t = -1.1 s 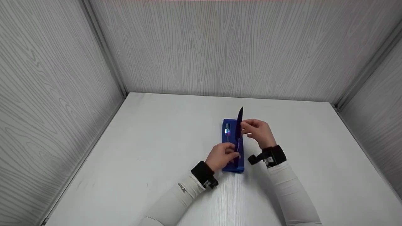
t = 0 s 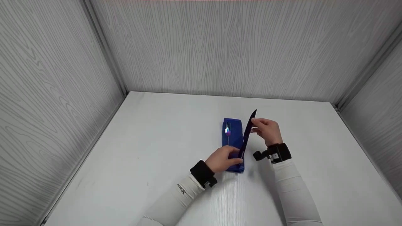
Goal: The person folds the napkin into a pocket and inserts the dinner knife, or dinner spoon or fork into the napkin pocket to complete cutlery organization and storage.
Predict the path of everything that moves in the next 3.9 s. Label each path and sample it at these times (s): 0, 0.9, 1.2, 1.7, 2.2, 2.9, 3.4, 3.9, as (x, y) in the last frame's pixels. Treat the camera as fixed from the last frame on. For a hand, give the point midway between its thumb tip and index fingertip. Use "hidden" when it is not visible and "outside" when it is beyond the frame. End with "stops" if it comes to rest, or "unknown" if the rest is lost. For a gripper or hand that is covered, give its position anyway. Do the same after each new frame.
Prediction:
iridescent purple dinner knife: (247, 137) (247, 119) (243, 120) (238, 126) (237, 137) (234, 140) stops
left hand: (238, 154) (230, 164) (230, 164) (230, 164) (231, 162) stops
right hand: (248, 117) (253, 101) (248, 101) (239, 109) (238, 120) (234, 130) stops

